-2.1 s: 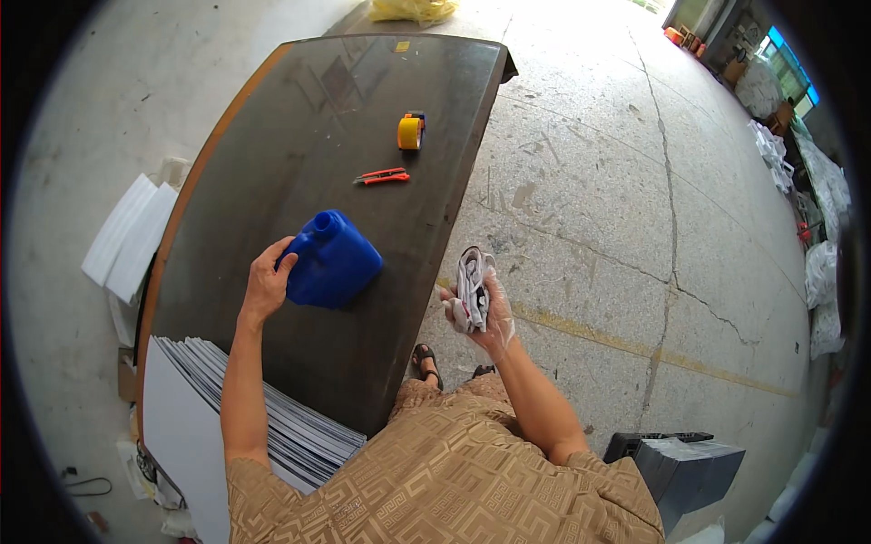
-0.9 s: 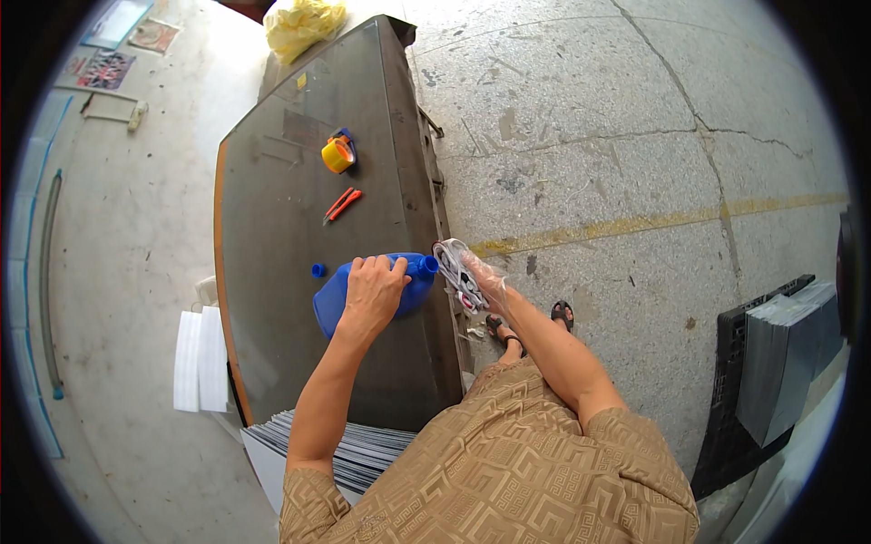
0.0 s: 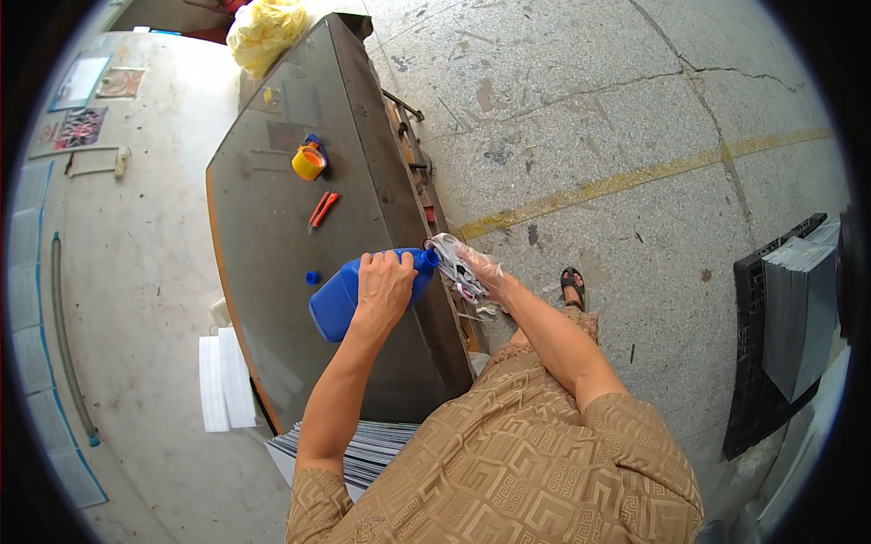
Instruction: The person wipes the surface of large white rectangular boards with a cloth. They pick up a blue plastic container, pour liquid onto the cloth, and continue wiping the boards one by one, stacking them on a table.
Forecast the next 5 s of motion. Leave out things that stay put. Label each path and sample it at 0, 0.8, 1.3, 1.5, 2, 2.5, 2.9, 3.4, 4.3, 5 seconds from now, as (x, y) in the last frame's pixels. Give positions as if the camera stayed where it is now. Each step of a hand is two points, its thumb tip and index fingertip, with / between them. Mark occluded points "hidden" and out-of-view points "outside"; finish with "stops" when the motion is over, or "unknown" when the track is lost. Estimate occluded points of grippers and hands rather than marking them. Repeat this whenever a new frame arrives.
blue plastic jug: (363, 292) (369, 289) (370, 289) (366, 292) (363, 297) (368, 293) (370, 294) (372, 292) (328, 312) (301, 307)
folded grey-white cloth: (457, 268) (465, 274) (463, 277) (460, 275) (445, 266) (448, 259) (449, 260) (453, 264) (436, 257) (375, 226)
left hand: (414, 271)/(404, 265) (428, 273)/(418, 267) (424, 271)/(421, 270) (424, 276)/(414, 270) (417, 289)/(408, 280) (427, 287)/(418, 279) (430, 287)/(422, 280) (429, 282)/(428, 281) (311, 305)/(303, 291) (277, 313)/(268, 300)
right hand: (458, 242)/(436, 251) (464, 246)/(443, 250) (464, 248)/(443, 254) (462, 245)/(440, 251) (446, 239)/(425, 247) (454, 235)/(429, 244) (456, 236)/(431, 245) (458, 235)/(434, 242) (438, 227)/(413, 241) (365, 194)/(341, 218)

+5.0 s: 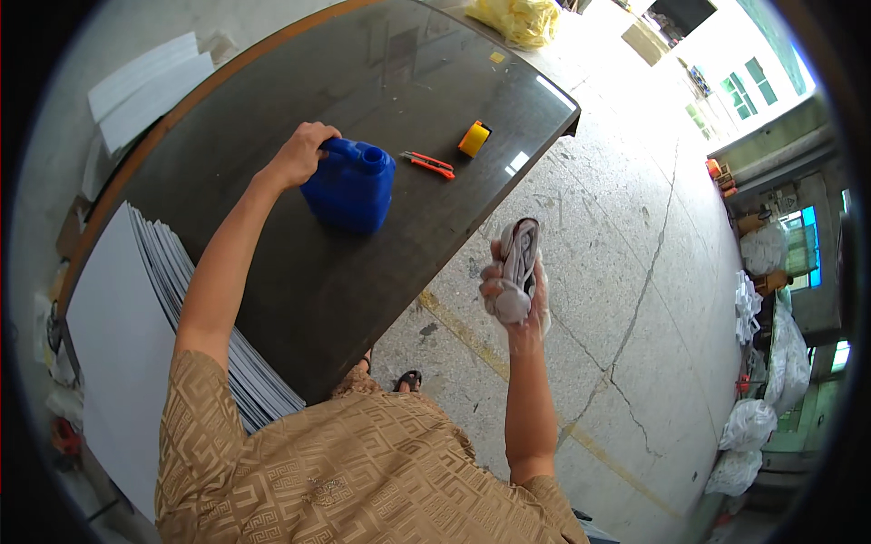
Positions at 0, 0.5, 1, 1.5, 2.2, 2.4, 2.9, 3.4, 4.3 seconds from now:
blue plastic jug: (348, 186) (330, 201) stops
folded grey-white cloth: (516, 269) (456, 268) (182, 338) (114, 405) (128, 468) (155, 490) (184, 510) (169, 466) (121, 373)
left hand: (323, 154)/(337, 139) (256, 248)/(255, 207) (182, 484)/(166, 471) (227, 500)/(199, 501) (220, 509)/(213, 513) (223, 508)/(216, 511) (224, 512)/(218, 514) (228, 511)/(221, 512) (233, 517)/(234, 522)
right hand: (537, 254)/(512, 237) (476, 247)/(454, 241) (145, 314)/(152, 328) (96, 390)/(91, 397) (112, 472)/(133, 456) (133, 488)/(147, 474) (201, 508)/(175, 515) (181, 461)/(165, 475) (135, 372)/(115, 376)

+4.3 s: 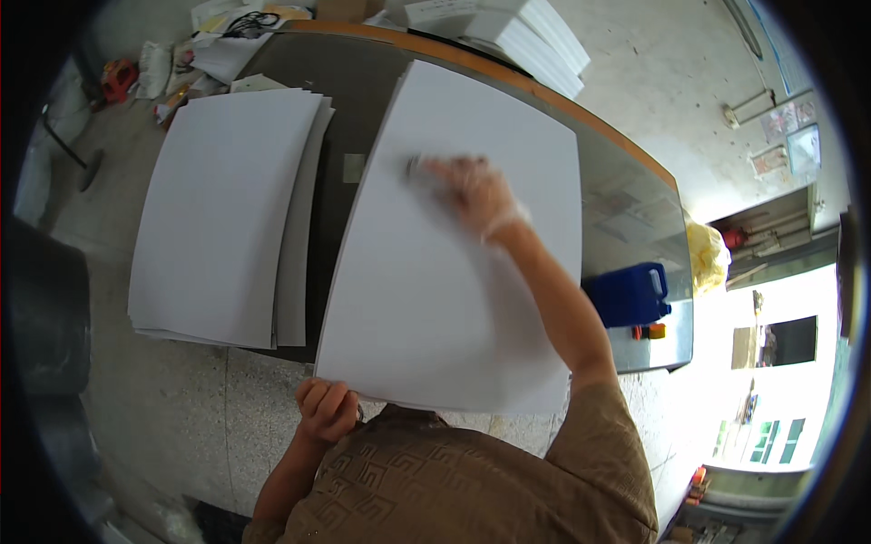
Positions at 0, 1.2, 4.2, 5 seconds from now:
folded grey-white cloth: (435, 173) (511, 382) (474, 341) (367, 333)
large white board: (449, 238) (449, 238) (449, 238) (473, 245)
left hand: (348, 393)/(353, 401) (335, 395)/(344, 394) (320, 384)/(320, 365) (334, 368)/(338, 342)
right hand: (448, 194)/(426, 163) (513, 400)/(505, 381) (482, 357)/(483, 317) (393, 354)/(387, 307)

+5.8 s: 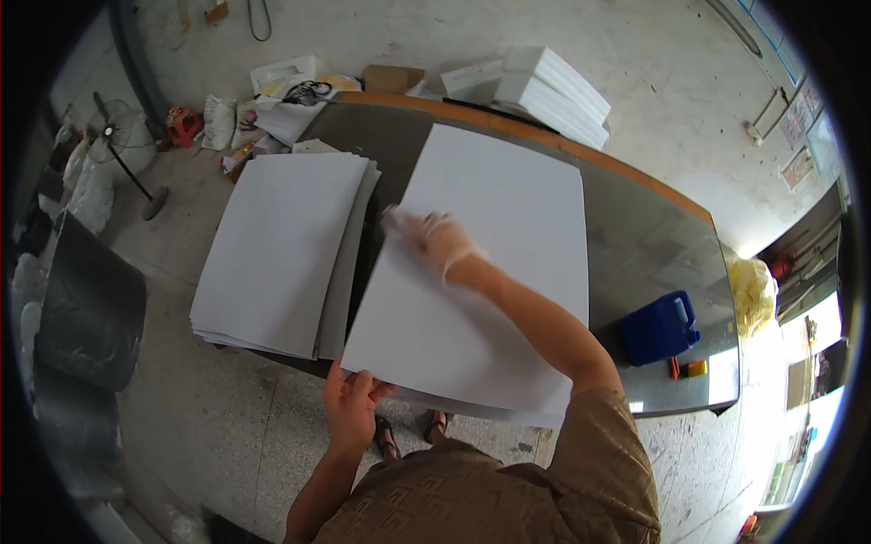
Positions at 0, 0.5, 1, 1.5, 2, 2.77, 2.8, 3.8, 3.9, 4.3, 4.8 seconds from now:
folded grey-white cloth: (406, 226) (517, 334) (608, 288) (468, 339) (439, 319) (392, 363) (393, 362) (451, 374) (462, 409) (504, 171) (521, 359)
large white board: (476, 265) (487, 262) (447, 253) (227, 225) (278, 258) (271, 256) stops
left hand: (366, 373)/(360, 348) (389, 376)/(379, 343) (362, 367)/(342, 328) (191, 355)/(180, 337) (232, 345)/(233, 337) (399, 404)/(394, 396) (400, 404)/(394, 397) (388, 404)/(383, 408) (388, 403)/(383, 407) (380, 407)/(378, 414) (372, 408)/(367, 409)
right hand: (424, 245)/(412, 216) (517, 366)/(519, 328) (608, 272)/(614, 253) (469, 323)/(462, 309) (436, 354)/(452, 303) (396, 384)/(372, 346) (398, 381)/(374, 344) (449, 382)/(439, 349) (451, 417)/(437, 393) (503, 186)/(508, 165) (515, 371)/(513, 335)

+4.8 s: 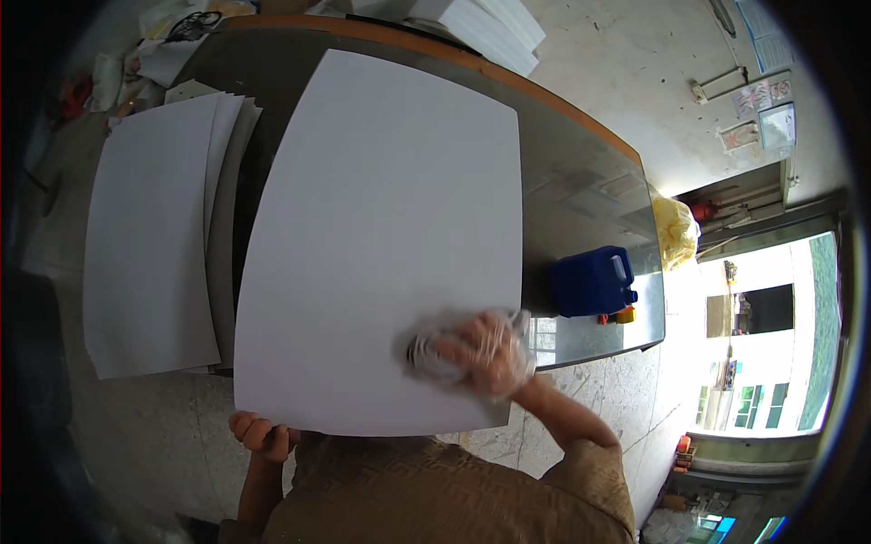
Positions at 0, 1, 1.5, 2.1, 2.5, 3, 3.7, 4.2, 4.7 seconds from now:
folded grey-white cloth: (449, 351) (468, 295) (557, 415) (530, 375) (555, 373) (441, 319) (291, 368) (285, 349) (342, 53)
large white board: (385, 245) (385, 245) (385, 245) (377, 262) (388, 257) (126, 220) (147, 239) stops
left hand: (289, 424)/(285, 428) (277, 413)/(274, 419) (269, 418)/(243, 394) (231, 406)/(226, 381) (308, 397)/(311, 380) (101, 349)/(99, 336) (180, 395)/(173, 393) (322, 415)/(313, 410) (317, 419)/(320, 425)
right hand: (442, 361)/(439, 325) (457, 311)/(462, 274) (592, 431)/(574, 390) (563, 367)/(556, 351) (589, 362)/(577, 345) (501, 304)/(463, 267) (304, 387)/(287, 356) (294, 365)/(270, 334) (337, 62)/(348, 43)

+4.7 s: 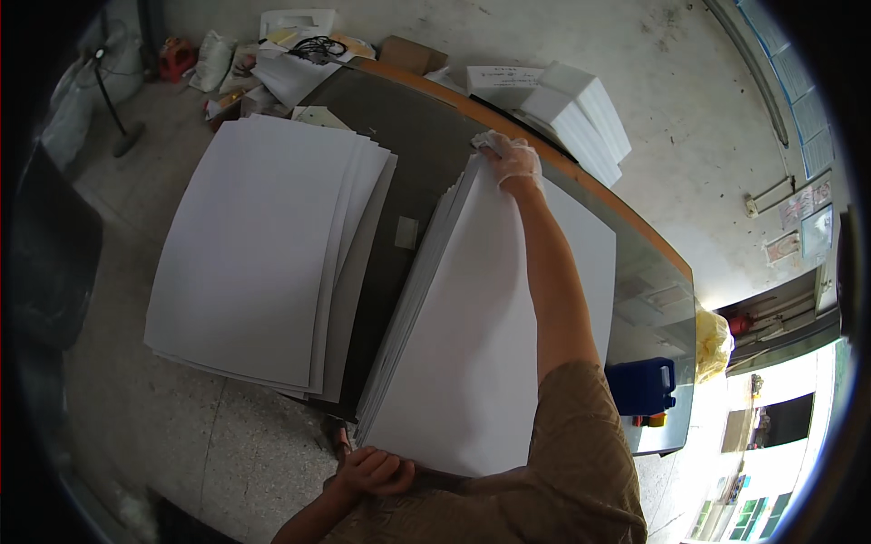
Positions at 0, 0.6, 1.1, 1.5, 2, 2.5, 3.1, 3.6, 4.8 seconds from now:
folded grey-white cloth: (489, 143) (458, 462) (543, 172) (512, 445) (566, 212) (543, 449) (593, 211) (586, 389) (587, 487)
left hand: (403, 463)/(411, 468) (411, 463)/(405, 461) (400, 465)/(398, 468) (401, 467)/(395, 461) (395, 469)/(393, 466) (391, 471)/(383, 461) (378, 470)/(377, 466) (360, 442)/(347, 419) (526, 473)/(557, 465)
right hand: (485, 151)/(494, 134) (460, 472)/(458, 446) (533, 178)/(545, 165) (507, 457)/(515, 426) (559, 226)/(569, 209) (541, 458)/(551, 432) (585, 218)/(598, 205) (582, 396)/(596, 376) (612, 480)/(594, 464)

